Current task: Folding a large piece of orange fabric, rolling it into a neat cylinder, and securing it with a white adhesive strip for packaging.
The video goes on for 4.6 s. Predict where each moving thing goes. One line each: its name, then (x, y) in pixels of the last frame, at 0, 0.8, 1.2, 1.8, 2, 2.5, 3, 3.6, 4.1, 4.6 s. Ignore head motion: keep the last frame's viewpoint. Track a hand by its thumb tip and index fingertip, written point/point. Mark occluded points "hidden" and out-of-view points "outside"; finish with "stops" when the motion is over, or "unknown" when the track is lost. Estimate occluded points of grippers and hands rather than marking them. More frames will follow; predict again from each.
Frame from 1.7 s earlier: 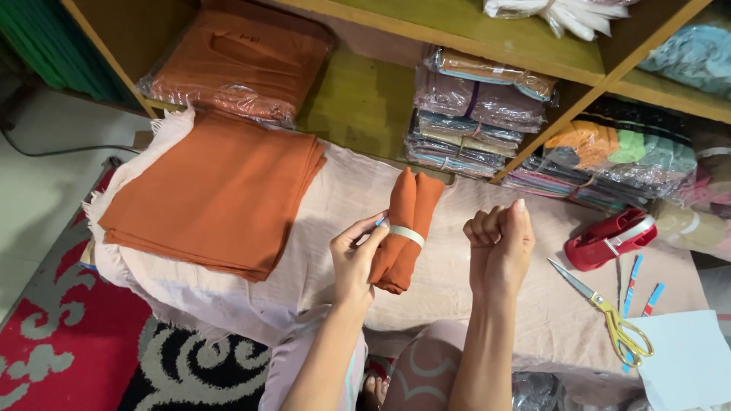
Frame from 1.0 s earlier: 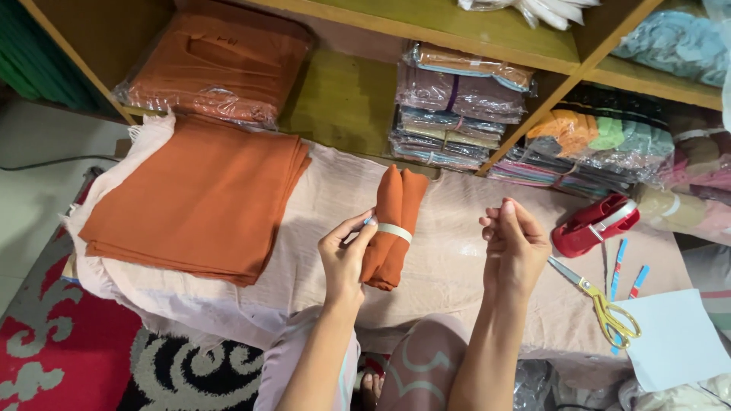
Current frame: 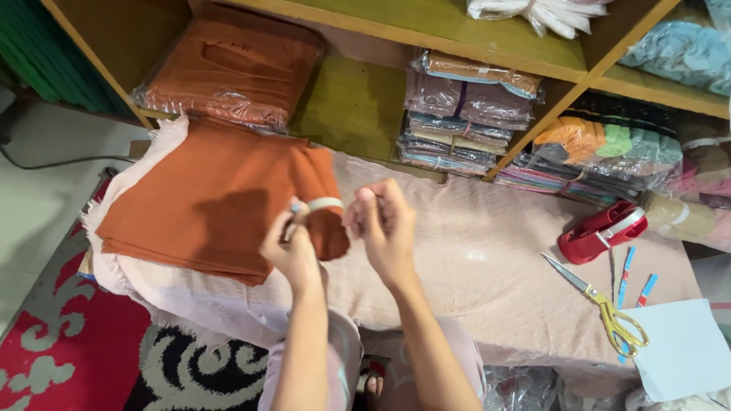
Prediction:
rolled orange fabric: (320, 203) (354, 200) (408, 217) (423, 222) (424, 224) stops
white paper strip with blue printed back: (323, 203) (358, 202) (412, 220) (428, 226) (429, 227) stops
left hand: (305, 212)/(298, 202) (341, 201)/(329, 193) (394, 217)/(384, 206) (411, 219)/(402, 208) (412, 221)/(405, 209) stops
right hand: (367, 190)/(357, 197) (519, 217)/(516, 208) (577, 299)/(563, 321) (628, 255)/(629, 267) (607, 233)/(611, 244) (605, 232)/(615, 239) (605, 237)/(613, 242) (620, 235)/(621, 243) (643, 239)/(623, 245) (609, 237)/(607, 248)

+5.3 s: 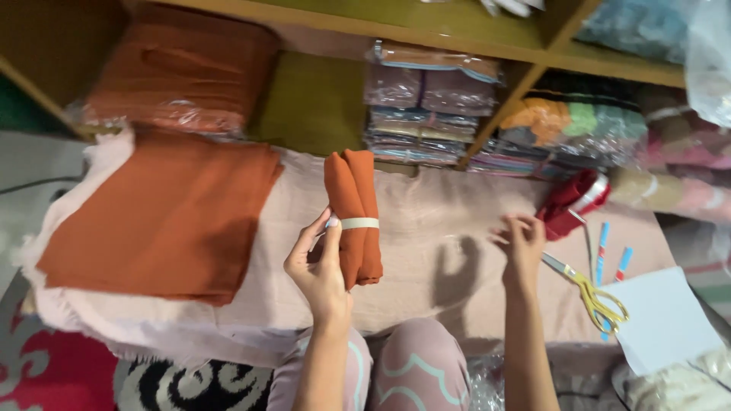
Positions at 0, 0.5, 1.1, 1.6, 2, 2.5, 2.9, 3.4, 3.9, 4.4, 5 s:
rolled orange fabric: (354, 219) (261, 220) (217, 218) (225, 211) (294, 201) (278, 201) (220, 214) (217, 223) (220, 222) (224, 222) (233, 223)
white paper strip with blue printed back: (359, 223) (259, 227) (217, 228) (223, 221) (294, 205) (275, 204) (211, 218) (214, 227) (215, 228) (217, 228) (223, 228)
left hand: (337, 221)/(329, 209) (245, 228)/(233, 216) (199, 242)/(188, 216) (211, 242)/(205, 213) (300, 241)/(267, 196) (269, 245)/(258, 204) (225, 259)/(180, 218) (229, 256)/(201, 227) (219, 257)/(207, 229) (222, 254)/(212, 230) (227, 248)/(219, 228)
right hand: (509, 214)/(516, 215) (267, 226)/(290, 184) (216, 230)/(242, 183) (224, 221)/(250, 176) (301, 207)/(335, 175) (290, 203)/(313, 180) (235, 209)/(258, 184) (235, 207)/(251, 179) (232, 223)/(241, 235) (237, 227)/(248, 239) (248, 232)/(264, 239)

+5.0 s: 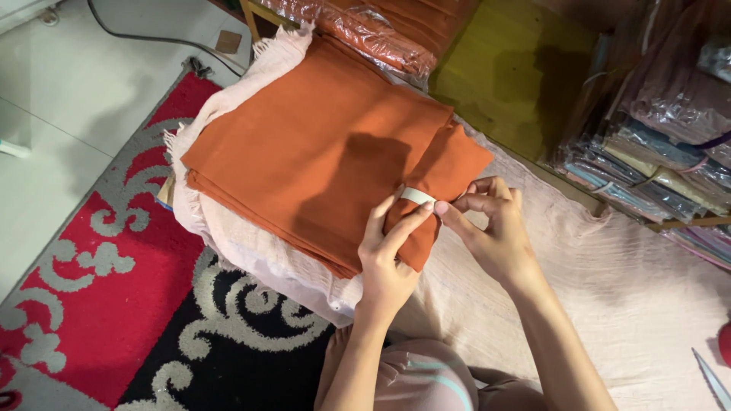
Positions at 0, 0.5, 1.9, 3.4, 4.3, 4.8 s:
rolled orange fabric: (433, 195) (433, 198) (424, 191) (444, 193) (467, 205) (541, 219)
white paper strip with blue printed back: (419, 196) (420, 197) (417, 194) (441, 200) (463, 210) (526, 220)
left hand: (419, 223)/(436, 205) (418, 226)/(434, 204) (420, 216)/(425, 197) (449, 225)/(437, 201) (473, 244)/(452, 209) (447, 222)/(494, 224)
right hand: (437, 209)/(447, 223) (437, 212)/(447, 229) (446, 181)/(437, 217) (464, 213)/(489, 183) (478, 219)/(507, 197) (551, 209)/(540, 198)

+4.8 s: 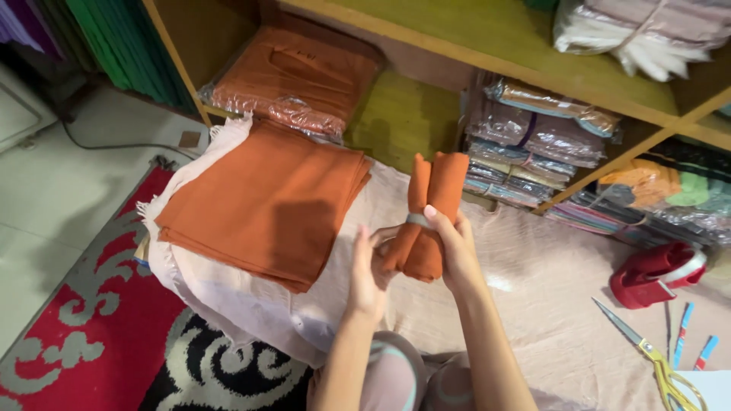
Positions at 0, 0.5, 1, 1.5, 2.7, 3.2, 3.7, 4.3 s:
rolled orange fabric: (429, 217) (411, 235) (416, 246) (411, 243) (457, 237) (448, 240) (410, 244) (420, 248)
white paper strip with blue printed back: (420, 220) (421, 246) (425, 253) (425, 250) (456, 258) (454, 261) (436, 255) (445, 260)
left hand: (359, 228)/(397, 227) (411, 230)/(402, 220) (417, 233)/(392, 204) (407, 228)/(391, 202) (452, 263)/(371, 213) (450, 257)/(440, 228) (442, 247)/(414, 230) (455, 254)/(419, 232)
right hand: (430, 207)/(428, 204) (448, 228)/(434, 213) (451, 246)/(434, 239) (441, 246)/(420, 248) (505, 247)/(453, 228) (500, 243)/(450, 226) (511, 246)/(488, 257) (571, 314)/(571, 320)

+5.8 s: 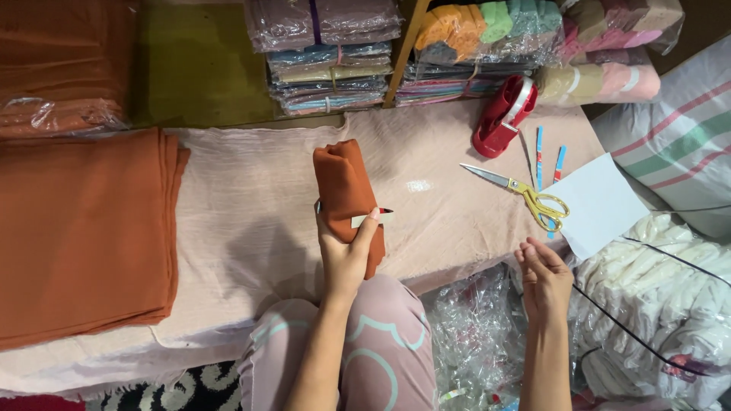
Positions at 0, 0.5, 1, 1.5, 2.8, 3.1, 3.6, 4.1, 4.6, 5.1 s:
rolled orange fabric: (348, 208) (354, 209) (378, 215) (376, 218) (403, 227) (400, 227) (395, 229) (390, 228) (398, 232) (396, 230)
white paper strip with blue printed back: (364, 219) (381, 222) (405, 228) (409, 230) (436, 234) (439, 233) (433, 246) (419, 248) (428, 231) (441, 237)
left hand: (380, 213)/(350, 191) (387, 218)/(354, 194) (408, 224)/(379, 203) (399, 227)/(380, 209) (394, 230)/(378, 181) (425, 234)/(373, 180) (408, 239)/(368, 183) (416, 238)/(378, 185) (412, 240)/(401, 203) (413, 241)/(402, 196)
right hand: (532, 246)/(532, 238) (541, 247)/(506, 275) (494, 259)/(468, 269) (490, 318)/(504, 304) (430, 239)/(423, 222) (429, 235)/(420, 224) (419, 237)/(413, 223) (456, 247)/(431, 224) (422, 239)/(426, 222) (452, 297)/(455, 308)

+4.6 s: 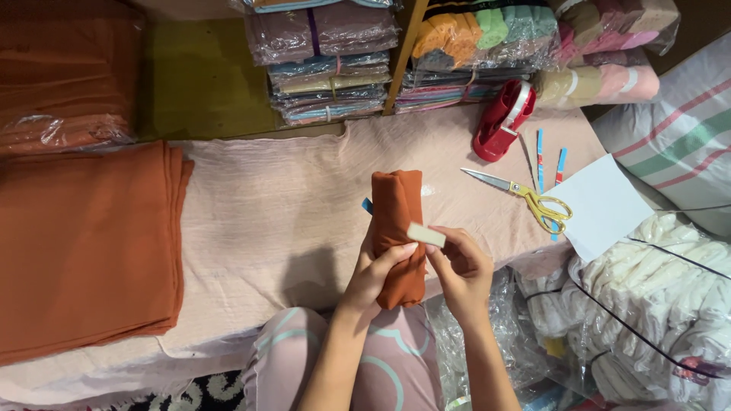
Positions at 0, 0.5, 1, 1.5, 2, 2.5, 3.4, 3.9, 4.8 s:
white paper strip with blue printed back: (426, 235) (438, 243) (447, 252) (473, 217) (619, 207) (593, 201) stops
white paper strip with blue printed back: (528, 159) (528, 159) (528, 159) (528, 159) (528, 159) (528, 159) (570, 147) (399, 243) (397, 235)
left hand: (413, 246)/(402, 210) (413, 247)/(402, 203) (420, 252)/(406, 204) (426, 247)/(379, 188) (428, 249)/(382, 197) (429, 250)/(386, 192) (421, 255)/(390, 199) (433, 262)/(399, 199) (377, 234)/(375, 198)
right hand: (423, 245)/(427, 228) (455, 303)/(458, 313) (450, 278)/(444, 262) (474, 219)/(457, 236) (607, 202)/(611, 213) (535, 186)/(540, 186) (560, 151)/(556, 154) (416, 245)/(429, 258) (417, 242)/(413, 235)

